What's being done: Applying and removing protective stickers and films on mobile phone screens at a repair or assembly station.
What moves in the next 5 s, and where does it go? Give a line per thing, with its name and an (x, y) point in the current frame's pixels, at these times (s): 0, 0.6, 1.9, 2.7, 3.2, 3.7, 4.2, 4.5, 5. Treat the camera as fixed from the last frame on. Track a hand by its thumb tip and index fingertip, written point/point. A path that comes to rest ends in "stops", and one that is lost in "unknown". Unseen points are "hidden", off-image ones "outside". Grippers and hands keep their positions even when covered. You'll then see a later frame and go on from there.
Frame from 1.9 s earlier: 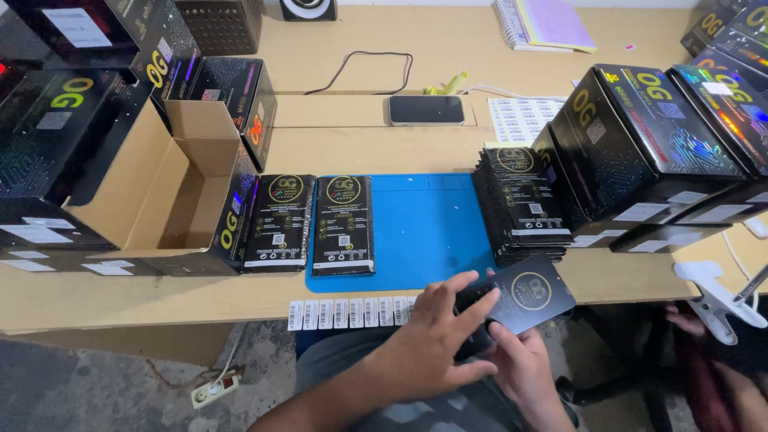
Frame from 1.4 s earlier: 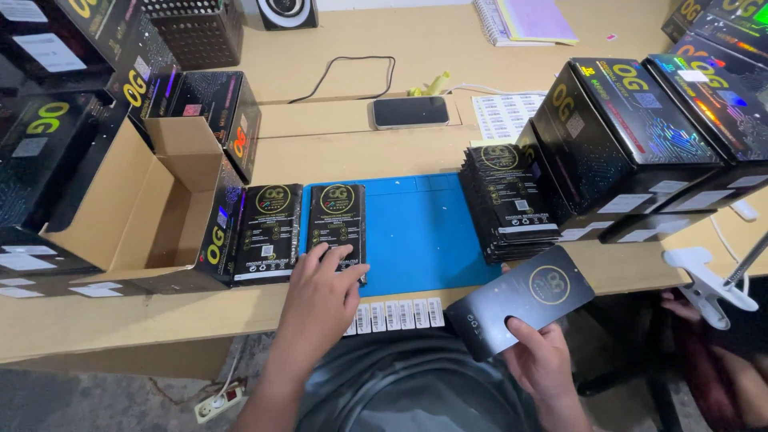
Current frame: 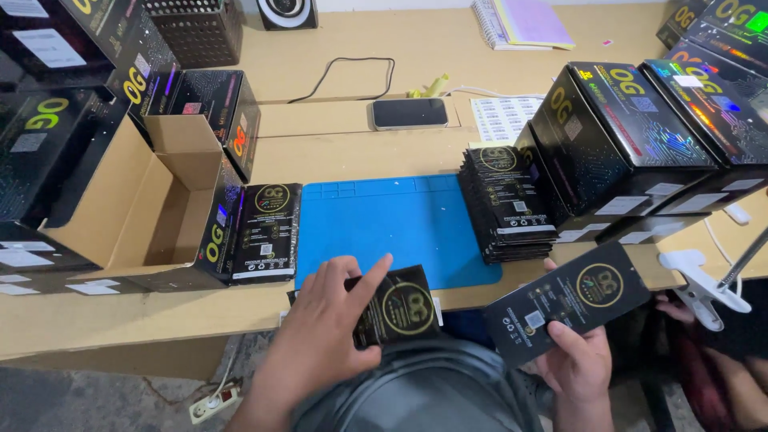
phone screen with printed film: (566, 305) (547, 310) (505, 323) hidden hidden hidden hidden hidden hidden
black OG pouch: (374, 307) (386, 343) (472, 326) (520, 197) (502, 190) stops
black OG pouch: (266, 230) (266, 230) (266, 230) (266, 230) (265, 232) (322, 270) (406, 313) (408, 318) (326, 285)
left hand: (378, 343)/(387, 259) (389, 370)/(409, 308) (478, 374)/(457, 275) (368, 299)/(363, 258) (281, 286)/(288, 273) (292, 340)/(303, 330) (384, 367)/(378, 342) (385, 364)/(381, 353) (316, 332)/(310, 330)
right hand: (553, 323)/(560, 265) (532, 339)/(536, 275) (495, 394)/(475, 312) (532, 263)/(541, 221) (530, 247)/(541, 209) (504, 316)/(486, 292) (494, 311)/(494, 311) (487, 314)/(480, 311) (574, 295)/(564, 289)

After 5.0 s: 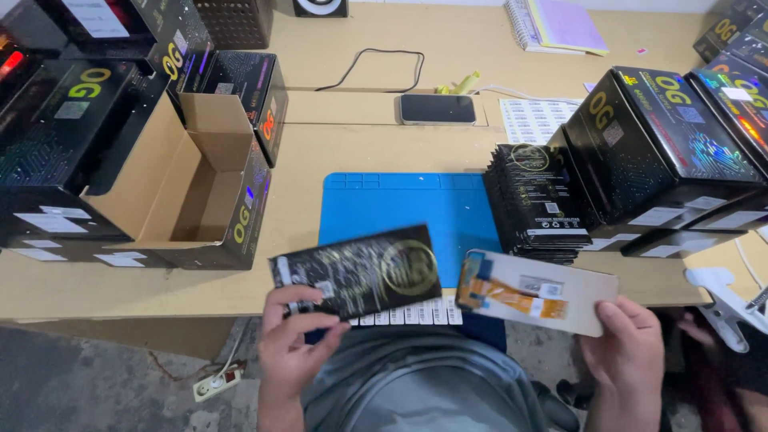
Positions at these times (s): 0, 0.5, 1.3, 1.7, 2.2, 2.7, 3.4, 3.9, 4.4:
black OG pouch: (356, 275) (302, 234) stops
phone screen with printed film: (536, 293) (534, 301) (405, 224) (408, 231) (416, 237) (416, 238) (401, 228) (421, 243) (429, 246)
left hand: (341, 321)/(335, 319) (329, 292)/(324, 260) (401, 307)/(410, 230) (405, 326)/(412, 232) (412, 331)/(416, 231) (410, 335)/(417, 234) (402, 319)/(402, 220) (423, 331)/(425, 243) (434, 322)/(436, 248)
right hand: (599, 306)/(588, 298) (598, 303)/(586, 304) (485, 383)/(455, 350) (478, 403)/(436, 341) (466, 388)/(437, 337) (468, 397)/(435, 352) (457, 401)/(451, 371) (460, 384)/(464, 355) (464, 396)/(465, 355)

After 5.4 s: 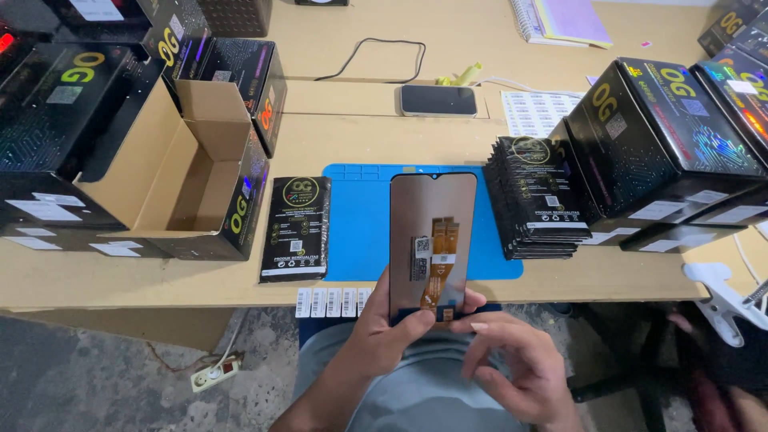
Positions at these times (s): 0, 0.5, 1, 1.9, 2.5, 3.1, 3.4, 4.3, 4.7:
phone screen with printed film: (431, 247) (429, 241) (426, 238) (491, 298) (527, 333) (485, 270) (494, 288) (491, 314) (458, 339)
left hand: (432, 308)/(439, 256) (444, 292)/(423, 244) (449, 295)/(431, 248) (475, 358)/(492, 293) (490, 380)/(521, 317) (474, 321)/(467, 247) (493, 357)/(485, 270) (494, 379)/(506, 372) (453, 335)/(457, 324)
right hand: (474, 362)/(473, 322) (434, 318)/(470, 265) (437, 327)/(473, 267) (521, 325)/(518, 322) (610, 301)/(539, 256) (499, 280)/(537, 224) (506, 274)/(535, 221) (488, 298)/(488, 236) (455, 330)/(447, 266)

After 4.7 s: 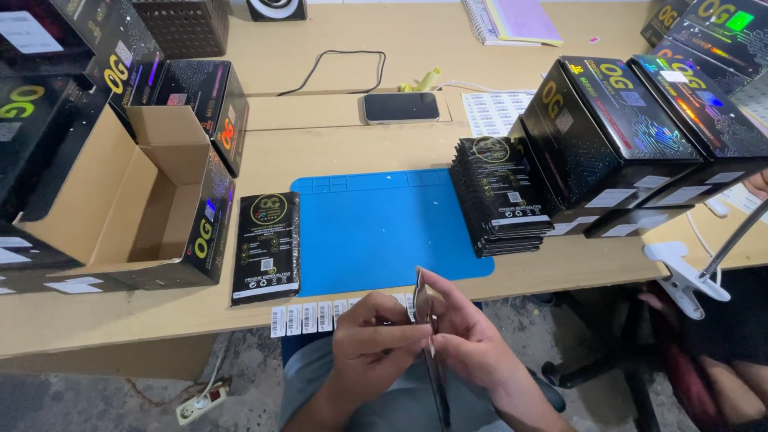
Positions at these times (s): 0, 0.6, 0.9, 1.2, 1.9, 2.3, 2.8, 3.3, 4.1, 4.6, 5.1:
phone screen with printed film: (430, 342) (427, 330) (428, 324) (426, 326) (428, 321) (428, 324) (448, 307) (488, 292) (439, 270) (444, 256) (439, 259)
left hand: (423, 339)/(425, 328) (398, 312)/(394, 310) (393, 304)/(392, 306) (354, 288)/(368, 298) (384, 296)/(385, 311) (361, 289)/(368, 307) (412, 323)/(413, 310) (446, 358)/(454, 342) (395, 311)/(395, 297) (408, 310)/(411, 288) (391, 312)/(393, 313)
right hand: (428, 333)/(417, 270) (438, 327)/(450, 266) (441, 324)/(457, 267) (440, 325)/(455, 267) (441, 326)/(454, 266) (439, 328)/(449, 269) (456, 314)/(491, 248) (495, 294)/(508, 257) (519, 257)/(516, 244) (476, 242)/(479, 241) outside/(452, 429)

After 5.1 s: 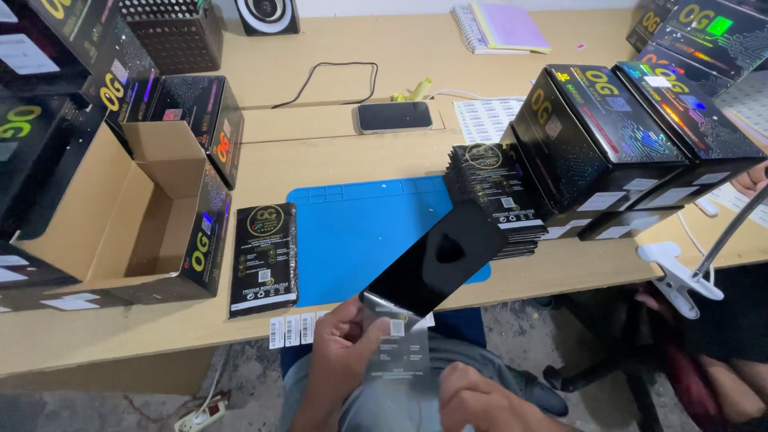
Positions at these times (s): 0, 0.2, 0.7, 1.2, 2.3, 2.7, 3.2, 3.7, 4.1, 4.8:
phone screen with printed film: (434, 264) (427, 260) (447, 296) (440, 289) (443, 293) (443, 296) (450, 309) (437, 323) stops
left hand: (389, 319)/(391, 319) (379, 319)/(387, 287) (385, 333)/(402, 307) (369, 317)/(366, 265) (367, 311)/(366, 261) (369, 314)/(370, 265) (374, 324)/(382, 274) (368, 340)/(397, 291) (371, 325)/(398, 296) (371, 308)/(397, 292)
right hand: outside (518, 412)/(514, 411) (538, 323)/(535, 332) (519, 335)/(516, 341) (526, 347)/(519, 349) (537, 319)/(531, 309) (534, 324)/(529, 325) (522, 335)/(518, 335) (524, 329)/(518, 332) (522, 312)/(518, 313)

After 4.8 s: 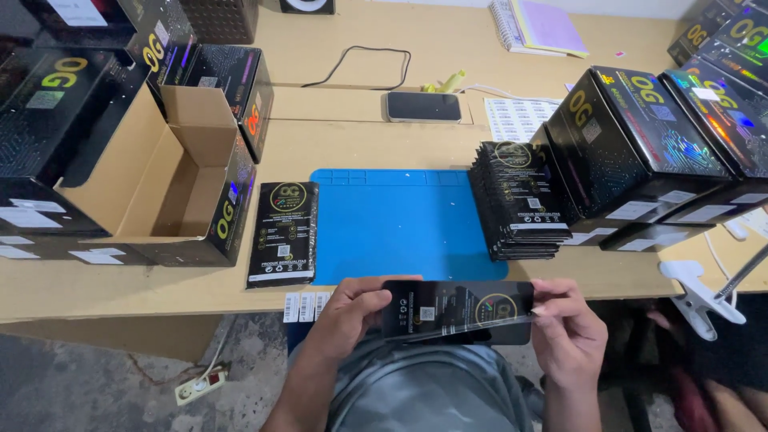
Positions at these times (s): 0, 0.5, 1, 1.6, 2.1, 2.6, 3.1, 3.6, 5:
phone screen with printed film: (457, 312) (469, 315) (478, 303) (461, 255) (446, 219) (459, 231) (463, 236) (481, 243) (468, 254)
left hand: (391, 295)/(417, 282) (399, 302)/(424, 287) (407, 298)/(429, 281) (398, 282)/(412, 255) (414, 287)/(410, 250) (423, 297)/(418, 265) (435, 302)/(427, 269) (398, 305)/(426, 309) (446, 313)/(451, 295)
right hand: (542, 314)/(538, 314) (554, 275)/(551, 273) (558, 241)/(557, 245) (618, 271)/(620, 274) (437, 348)/(415, 276) (526, 248)/(521, 233) (453, 293)/(453, 266) (476, 303)/(473, 283) (484, 282)/(463, 273)

